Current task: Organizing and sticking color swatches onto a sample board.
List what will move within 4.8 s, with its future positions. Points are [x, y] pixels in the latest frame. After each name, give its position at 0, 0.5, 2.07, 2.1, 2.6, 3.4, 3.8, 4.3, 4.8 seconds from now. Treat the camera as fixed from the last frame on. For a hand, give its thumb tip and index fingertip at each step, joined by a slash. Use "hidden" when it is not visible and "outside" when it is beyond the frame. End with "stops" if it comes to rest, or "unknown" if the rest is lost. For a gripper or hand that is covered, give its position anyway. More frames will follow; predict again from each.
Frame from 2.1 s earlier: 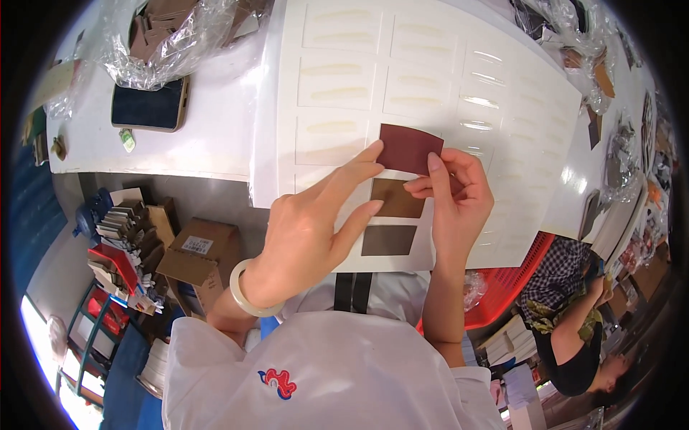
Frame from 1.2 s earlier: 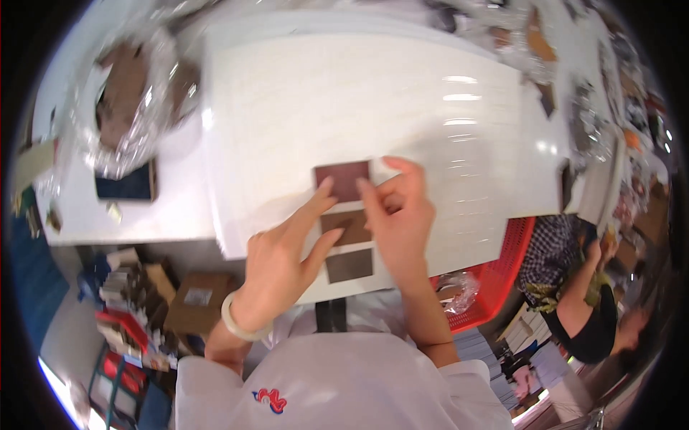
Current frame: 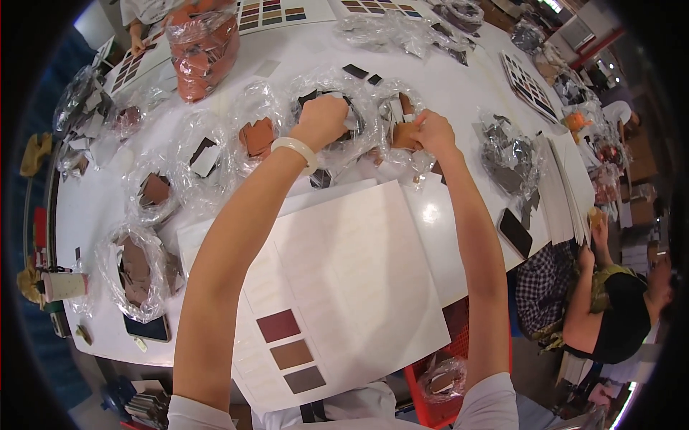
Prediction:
tan swatch: [406, 134] [402, 147] [274, 295] [273, 294] [279, 294] [269, 301] stops
black swatch: hidden [287, 110] [255, 322] [256, 321] [250, 320] [229, 288] [220, 275] stops
left hand: [340, 128]/[341, 118] [273, 116]/[267, 115] [260, 328]/[256, 299] [260, 328]/[256, 299] [257, 327]/[253, 306] [201, 322]/[191, 310] [209, 321]/[200, 307] [222, 310]/[209, 289] [223, 310]/[212, 289]
right hand: [411, 137]/[418, 125] [415, 158]/[419, 153] [288, 294]/[296, 278] [288, 295]/[296, 277] [295, 294]/[298, 281] [240, 277]/[244, 274] [229, 265]/[235, 263] [231, 265]/[234, 262] [236, 272]/[238, 251]

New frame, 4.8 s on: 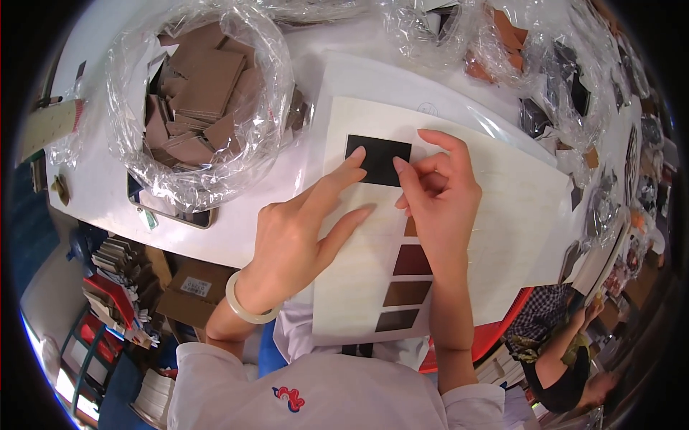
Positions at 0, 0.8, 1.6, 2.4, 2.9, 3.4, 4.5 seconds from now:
orange swatch: hidden [497, 22] [513, 128] [368, 213] stops
dark purple-grey swatch: hidden hidden [473, 32] [291, 315] [335, 281] [353, 263] [364, 256]
left hand: [356, 214]/[356, 177] [436, 24]/[434, 9] [466, 27]/[461, 13] [270, 312]/[276, 298] [318, 270]/[321, 273] [337, 260]/[336, 258] [311, 285]/[295, 255]
right hand: [402, 166]/[423, 139] [495, 36]/[506, 27] [526, 156]/[528, 138] [387, 207]/[390, 203] [388, 203]/[388, 197] [393, 214]/[415, 187] [381, 253]/[387, 248]

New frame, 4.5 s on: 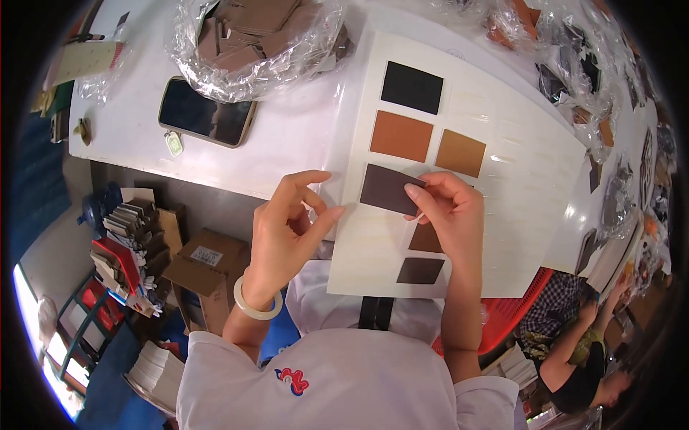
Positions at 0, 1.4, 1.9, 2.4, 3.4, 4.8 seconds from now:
reddish-brown swatch: hidden hidden outside [482, 73] [378, 228] [378, 226]
taupe swatch: hidden hidden hidden hidden [318, 284] [374, 283]
left hand: [335, 213]/[324, 175] [370, 220]/[374, 188] [269, 8]/outside [259, 7]/[247, 7] [318, 275]/[316, 271] [354, 281]/[345, 252]
right hand: [410, 186]/[415, 185] [418, 173]/[437, 162] outside [484, 85]/[476, 87] [398, 220]/[400, 217] [393, 271]/[398, 271]

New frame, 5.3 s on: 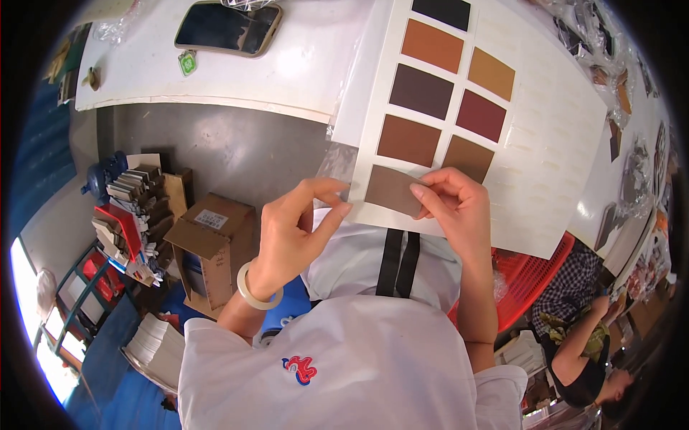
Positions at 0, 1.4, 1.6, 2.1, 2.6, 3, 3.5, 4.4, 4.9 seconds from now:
reddish-brown swatch: [408, 140] [408, 140] [404, 136] outside hidden hidden hidden hidden hidden
taupe swatch: [394, 190] [398, 194] [392, 183] [440, 12] hidden hidden hidden hidden hidden
left hand: [342, 209]/[338, 189] [403, 230]/[419, 195] [384, 154]/[391, 111] [385, 110]/[395, 90] [443, 153]/[455, 145] [435, 149]/[447, 139] [412, 117]/[424, 117] [388, 109]/[390, 107] unknown
right hand: [416, 187]/[421, 188] [444, 259]/[439, 259] [462, 227]/[447, 218] [588, 156]/[593, 116] unknown

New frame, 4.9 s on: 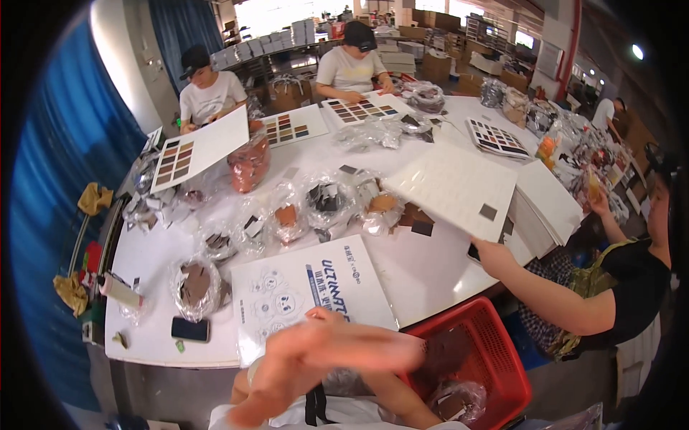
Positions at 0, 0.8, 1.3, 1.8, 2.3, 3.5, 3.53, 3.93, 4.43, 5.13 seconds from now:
white sample board: [452, 188] [452, 188] [473, 260] [355, 298] [331, 333] [331, 327] stops
brown swatch: hidden hidden hidden hidden [450, 376] [313, 373] [315, 371] [316, 360] [308, 358] [309, 358]
maroon swatch: hidden hidden hidden hidden hidden [267, 374] [264, 376] [265, 387] [300, 380] [302, 377]
left hand: outside/[310, 330] [423, 265]/[426, 261] [432, 228]/[431, 228] [247, 319]/[253, 304] [232, 362]/[234, 357] [271, 375]/[271, 372] [264, 377]/[265, 374] [262, 388]/[265, 386] [294, 383]/[298, 363] [297, 381]/[300, 360]
right hand: [304, 321]/[304, 318] [395, 366]/[393, 364] [453, 414]/[461, 411] [470, 400]/[473, 401] [454, 371]/[463, 369] [320, 373]/[323, 369] [323, 370]/[325, 368] [325, 357]/[329, 358] [324, 357]/[328, 357] [325, 359]/[331, 347]

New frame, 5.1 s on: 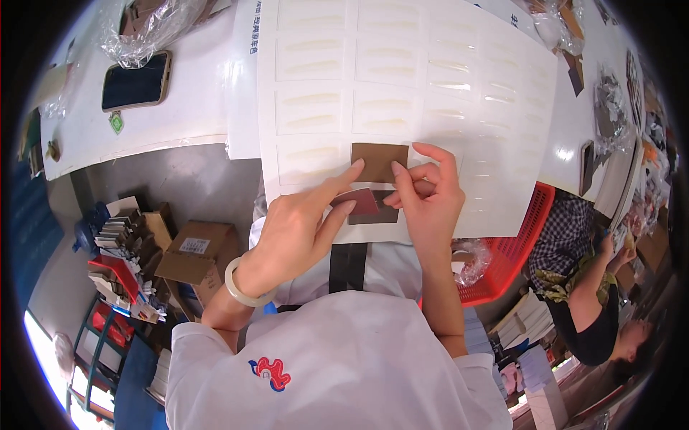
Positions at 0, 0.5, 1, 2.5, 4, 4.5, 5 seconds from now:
maroon swatch: [356, 201] [367, 173] [383, 117] [383, 111] [380, 116] stops
tan swatch: hidden hidden hidden hidden [583, 28] [395, 77] [389, 73]
black swatch: hidden hidden hidden hidden hidden [225, 5] [300, 112]
left hand: [341, 204]/[363, 165] [354, 189]/[361, 161] [318, 169]/[317, 137] [358, 170]/[363, 129] unknown
right hand: [398, 168]/[416, 148] [380, 182]/[387, 177] [405, 120]/[407, 123] [407, 122]/[428, 103] [592, 42]/[592, 42] [418, 78]/[417, 79] [411, 73]/[410, 75]

